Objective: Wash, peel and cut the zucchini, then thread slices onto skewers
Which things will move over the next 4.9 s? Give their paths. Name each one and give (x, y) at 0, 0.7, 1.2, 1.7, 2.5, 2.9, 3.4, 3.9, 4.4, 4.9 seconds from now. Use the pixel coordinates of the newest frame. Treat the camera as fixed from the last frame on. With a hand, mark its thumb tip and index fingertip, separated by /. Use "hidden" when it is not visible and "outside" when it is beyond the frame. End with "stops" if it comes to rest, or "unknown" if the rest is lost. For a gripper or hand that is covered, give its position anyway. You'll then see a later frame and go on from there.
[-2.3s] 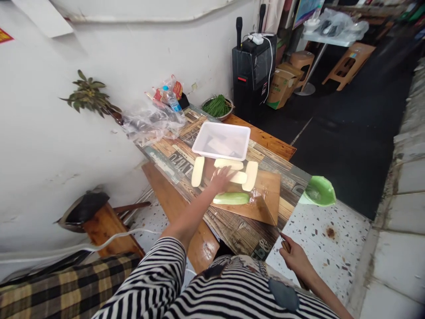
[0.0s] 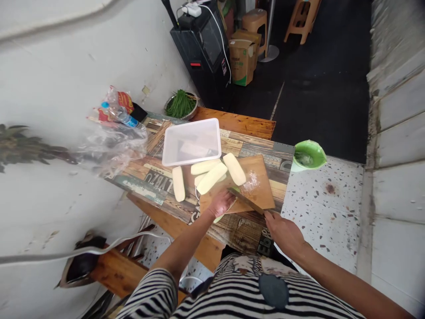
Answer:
kitchen knife: (251, 204) (249, 201) (248, 202) (248, 201) (246, 202) (244, 205) (244, 207) (242, 206) (242, 209) (239, 209)
left hand: (234, 199)/(237, 200) (234, 201)/(240, 196) (235, 201)/(240, 195) (235, 201)/(239, 197) (231, 204)/(237, 199) (229, 206)/(237, 201) (228, 206)/(235, 202) (228, 207)/(234, 201) stops
right hand: (269, 221)/(268, 219) (267, 215)/(265, 216) (268, 218)/(265, 217) (265, 215)/(263, 216) (262, 217)/(261, 218) (261, 220)/(260, 222) (258, 220)/(260, 223) (257, 219)/(257, 221) (256, 222)/(257, 224) (255, 223)/(256, 226)

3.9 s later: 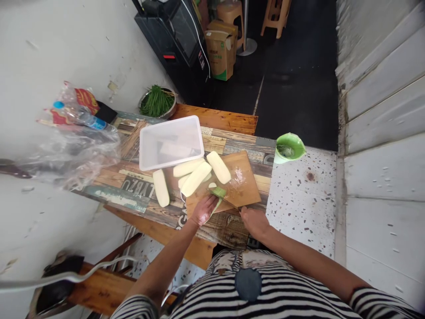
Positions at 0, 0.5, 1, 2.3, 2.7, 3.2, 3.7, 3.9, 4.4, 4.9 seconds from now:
kitchen knife: (229, 203) (230, 206) (227, 207) (226, 207) (223, 211) (228, 205) (231, 199) stops
left hand: (216, 206)/(221, 199) (214, 207)/(222, 200) (213, 208)/(220, 201) (212, 212)/(217, 203) (211, 213)/(217, 206) (216, 209)/(217, 200) (214, 211)/(212, 198) (218, 209)/(212, 194) (212, 212)/(211, 197) (217, 207)/(215, 196)
right hand: (245, 213)/(245, 215) (244, 216)/(245, 218) (243, 218)/(244, 220) (242, 219)/(241, 220) (240, 223)/(241, 225) (240, 213)/(243, 215) (243, 207)/(247, 209) stops

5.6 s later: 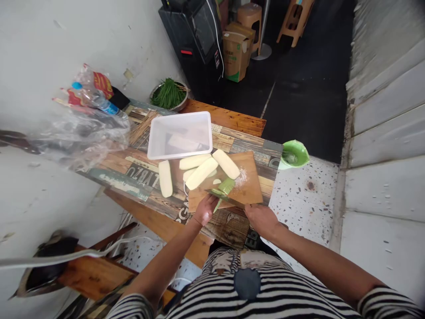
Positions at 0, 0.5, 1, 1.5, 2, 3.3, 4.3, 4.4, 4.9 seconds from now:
left hand: (217, 203)/(222, 198) (218, 205)/(219, 196) (220, 205)/(220, 200) (218, 204)/(225, 198) (219, 203)/(223, 197) (215, 208)/(220, 200) (214, 210)/(220, 202) stops

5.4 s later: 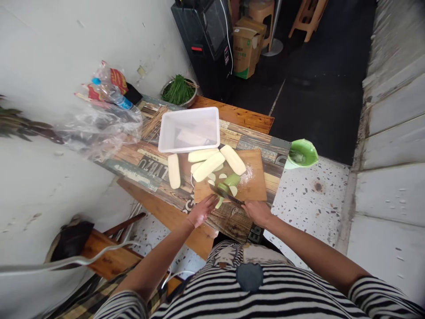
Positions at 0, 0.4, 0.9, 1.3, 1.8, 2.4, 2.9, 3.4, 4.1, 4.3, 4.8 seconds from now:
kitchen knife: (232, 198) (233, 197) (233, 198) (234, 200) (234, 198) (234, 202) (234, 199) (232, 201) (230, 201) (229, 200) (229, 177)
green zucchini half: (220, 197) (221, 193) (221, 192) (221, 192) (220, 192) (219, 193) (218, 192) (217, 193) (215, 194) (215, 193) (213, 184)
left hand: (216, 207)/(221, 199) (218, 202)/(223, 195) (219, 205)/(225, 197) (219, 204)/(225, 198) (219, 205)/(224, 197) (218, 207)/(223, 200) (219, 204)/(223, 199) (219, 206)/(223, 201) (217, 206)/(220, 202) (218, 204)/(220, 201) (213, 187)/(211, 183)
right hand: (243, 204)/(248, 207) (243, 204)/(247, 206) (246, 207)/(248, 208) (247, 208)/(251, 208) (244, 204)/(249, 207) (244, 209)/(248, 211) (243, 203)/(248, 205) (242, 206)/(247, 208) (241, 207)/(246, 209) (240, 206)/(244, 209) (243, 187)/(250, 188)

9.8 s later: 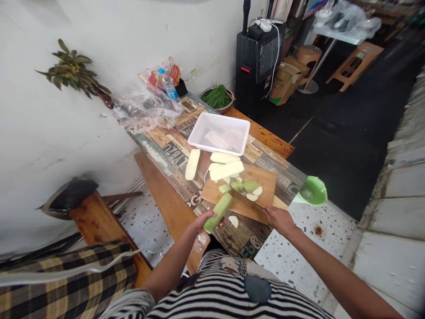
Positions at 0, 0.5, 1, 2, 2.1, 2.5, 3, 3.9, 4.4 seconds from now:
kitchen knife: (252, 200) (253, 201) (236, 197) (254, 202) (254, 202) (253, 204) (253, 204) (248, 207) (249, 205)
green zucchini half: (218, 213) (219, 219) (203, 206) (223, 202) (219, 198) (222, 198) (230, 201) (226, 209) (226, 207)
left hand: (216, 216)/(224, 216) (214, 223)/(225, 223) (203, 209)/(211, 206) (218, 198)/(224, 203) (214, 195)/(219, 202) (220, 202)/(213, 202) (236, 206)/(233, 191) (236, 204)/(236, 205) (236, 204)/(238, 201)
right hand: (265, 210)/(268, 214) (266, 213)/(267, 218) (247, 211)/(250, 214) (267, 213)/(269, 218) (266, 214)/(267, 218) (264, 217)/(265, 222) (265, 217)/(266, 222) (263, 226)/(261, 225) (261, 220)/(259, 221)

